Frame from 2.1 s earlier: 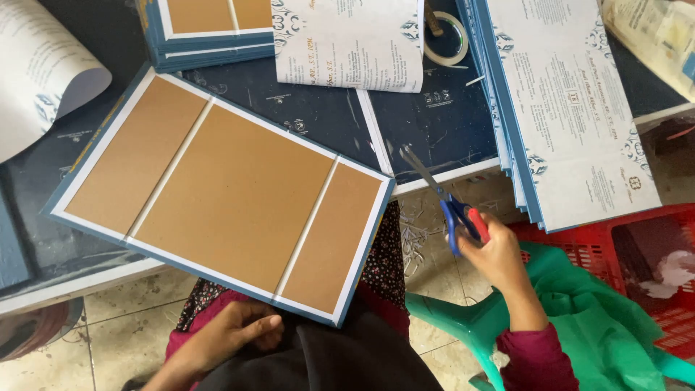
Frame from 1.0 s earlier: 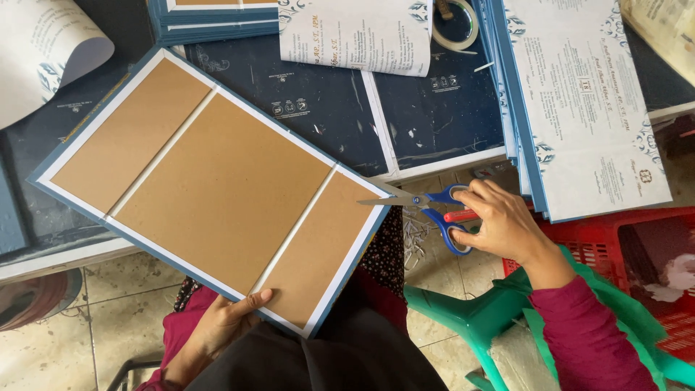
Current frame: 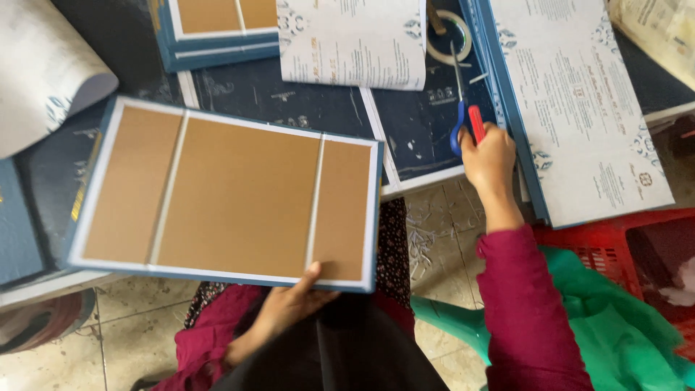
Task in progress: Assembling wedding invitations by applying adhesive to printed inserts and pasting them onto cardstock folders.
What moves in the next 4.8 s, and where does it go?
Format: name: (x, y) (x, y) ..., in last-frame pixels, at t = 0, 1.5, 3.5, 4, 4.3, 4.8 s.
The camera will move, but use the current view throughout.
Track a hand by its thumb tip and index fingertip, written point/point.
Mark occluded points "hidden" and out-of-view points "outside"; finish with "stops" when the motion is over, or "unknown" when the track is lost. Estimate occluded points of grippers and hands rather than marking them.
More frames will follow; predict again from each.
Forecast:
blue folder with brown inner panels: (230, 195) (274, 142) (120, 119) stops
blue-handled scissors: (462, 109) (461, 75) stops
long red cutter tool: (477, 124) (401, 42) hidden hidden hidden (458, 162)
white printed invitation insert: (352, 41) outside (397, 176) (283, 130) (281, 127) (286, 135)
left hand: (317, 268)/(321, 258) (314, 201)/(309, 169) (256, 210)/(254, 206) (167, 229)/(156, 233) (168, 229)/(157, 235) (161, 231)/(155, 234)
right hand: (463, 128)/(474, 144) (369, 43)/(369, 31) (512, 177)/(512, 171) unknown

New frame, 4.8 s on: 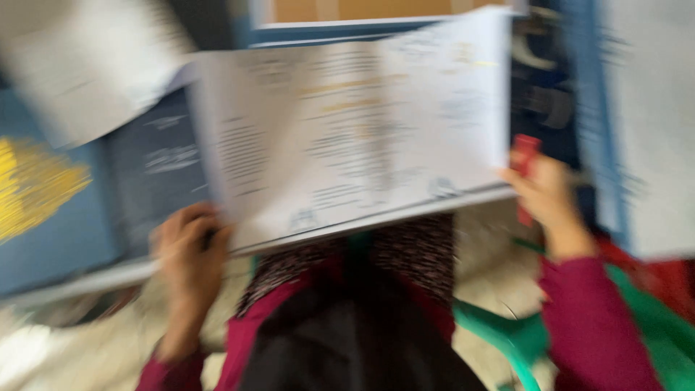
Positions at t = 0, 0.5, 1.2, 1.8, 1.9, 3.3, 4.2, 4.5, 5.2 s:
long red cutter tool: (526, 174) (516, 160) (516, 162) (519, 197) (518, 197) (550, 165) (403, 69) (431, 172) (415, 119)
white printed invitation insert: (353, 136) (323, 136) (336, 145) (352, 146) (351, 144) (346, 147) (353, 151) stops
left hand: (226, 228)/(221, 230) (223, 230)/(214, 230) (226, 234)/(197, 223) (402, 198)/(393, 136) (422, 183)/(414, 120) (422, 220)/(405, 150) (433, 201)/(413, 137) (431, 200)/(412, 138) (427, 194)/(413, 139)
right hand: (500, 170)/(503, 168) (490, 169)/(502, 171) (487, 173)/(503, 169) (488, 187)/(496, 181) (487, 188)/(495, 182) (516, 167)/(544, 162) (403, 79)/(399, 60) (436, 194)/(431, 168) (417, 130)/(413, 109)

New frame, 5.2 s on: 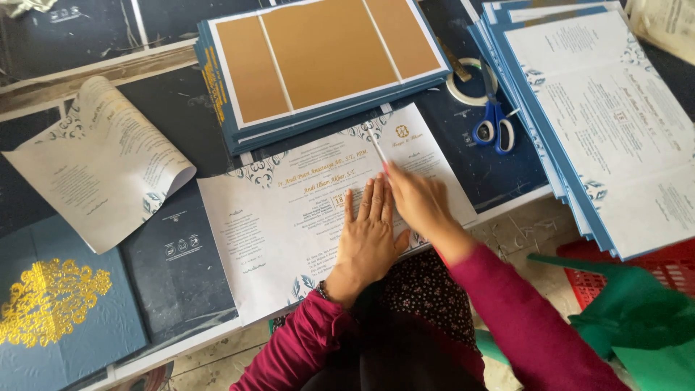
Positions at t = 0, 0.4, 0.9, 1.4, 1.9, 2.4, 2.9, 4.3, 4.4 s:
long red cutter tool: (388, 171) (406, 203) (395, 181) (458, 261) (328, 334) (297, 203) (328, 329) (468, 215) (469, 213)
white printed invitation insert: (337, 210) (335, 207) (339, 208) (332, 213) (329, 210) (312, 217) (321, 217) (330, 215) (329, 211)
left hand: (411, 235)/(389, 188) (389, 239)/(377, 197) (250, 270)/(224, 249) (240, 246)/(230, 249) (232, 261)/(227, 268) (229, 265)/(224, 271) (231, 264)/(226, 271) (224, 270)/(226, 272) (224, 268)/(226, 271)
right hand: (392, 180)/(385, 162) (414, 215)/(404, 196) (375, 134)/(366, 123) (447, 226)/(445, 207) (311, 307)/(308, 285) (266, 168)/(264, 158) (306, 284)/(300, 266) (465, 226)/(458, 204) (475, 226)/(470, 204)

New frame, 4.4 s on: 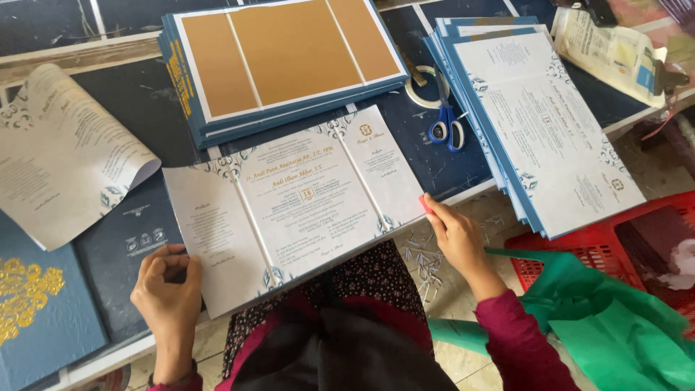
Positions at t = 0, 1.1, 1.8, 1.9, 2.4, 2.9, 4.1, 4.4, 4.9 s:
long red cutter tool: (426, 204) (424, 147) (369, 136) (360, 129) (342, 163) (326, 213) (281, 258) (234, 167) (235, 189)
left hand: (191, 262)/(193, 266) (178, 259)/(178, 254) (179, 259)/(178, 257) (178, 257)/(176, 259) (181, 256)/(180, 261) (184, 258)/(181, 261) (182, 261)/(173, 260) (169, 268)/(169, 261) (149, 275)/(146, 266)
right hand: (431, 216)/(426, 196) (384, 140)/(375, 137) (334, 134)/(318, 127) (320, 128)/(310, 124) (305, 165)/(289, 167) (290, 227)/(297, 237) (255, 286)/(239, 299) (196, 178)/(177, 178) (193, 202)/(190, 212)

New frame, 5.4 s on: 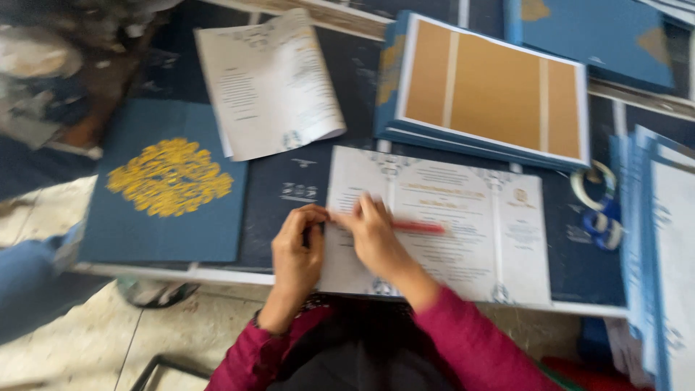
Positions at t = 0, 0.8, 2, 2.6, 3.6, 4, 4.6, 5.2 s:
blue folder with brown inner panels: (437, 228) (437, 228) (437, 228) (437, 228) (437, 228) (437, 228) (437, 228) (448, 262)
long red cutter tool: (393, 225) (458, 221) (312, 279) (494, 346) (532, 299) (457, 204) (555, 200) (554, 340)
white printed invitation insert: (437, 228) (437, 228) (437, 228) (437, 228) (437, 228) (437, 228) (437, 228) (443, 260)
left hand: (313, 225)/(323, 223) (315, 225)/(324, 228) (317, 217)/(328, 211) (385, 256)/(373, 210) (376, 252)/(356, 202) (348, 235)/(329, 199) (358, 241)/(326, 191) (360, 249)/(347, 188)
right hand: (356, 222)/(327, 213) (462, 177)/(461, 156) (319, 291)/(304, 279) (500, 310)/(505, 288) (533, 318)/(529, 290) (454, 201)/(448, 190) (557, 209)/(560, 190) (549, 332)/(568, 311)

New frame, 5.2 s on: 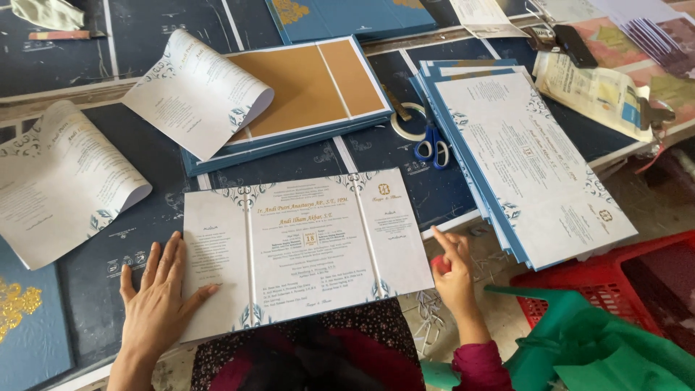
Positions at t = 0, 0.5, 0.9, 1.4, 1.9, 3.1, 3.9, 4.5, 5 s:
blue folder with brown inner panels: (306, 250) (354, 276) (464, 209) (533, 166) (532, 156) stops
long red cutter tool: (441, 265) (569, 291) (577, 293) (582, 295) (547, 308) (467, 291) (420, 218) (382, 168) (435, 257)
white printed invitation insert: (306, 250) (352, 271) hidden hidden hidden hidden hidden hidden hidden
blue folder with brown inner panels: (293, 92) (293, 92) (293, 92) (293, 92) (286, 92) (295, 239) (292, 229) stops
left hand: (214, 283)/(175, 235) (132, 272)/(152, 248) (158, 268)/(169, 252) (234, 193)/(235, 183) (253, 143)/(250, 136) (269, 329)/(264, 311) (332, 280)/(322, 244) (368, 269)/(358, 221) (370, 265)/(357, 216)
right hand: (439, 260)/(435, 234) (558, 285)/(541, 285) unknown

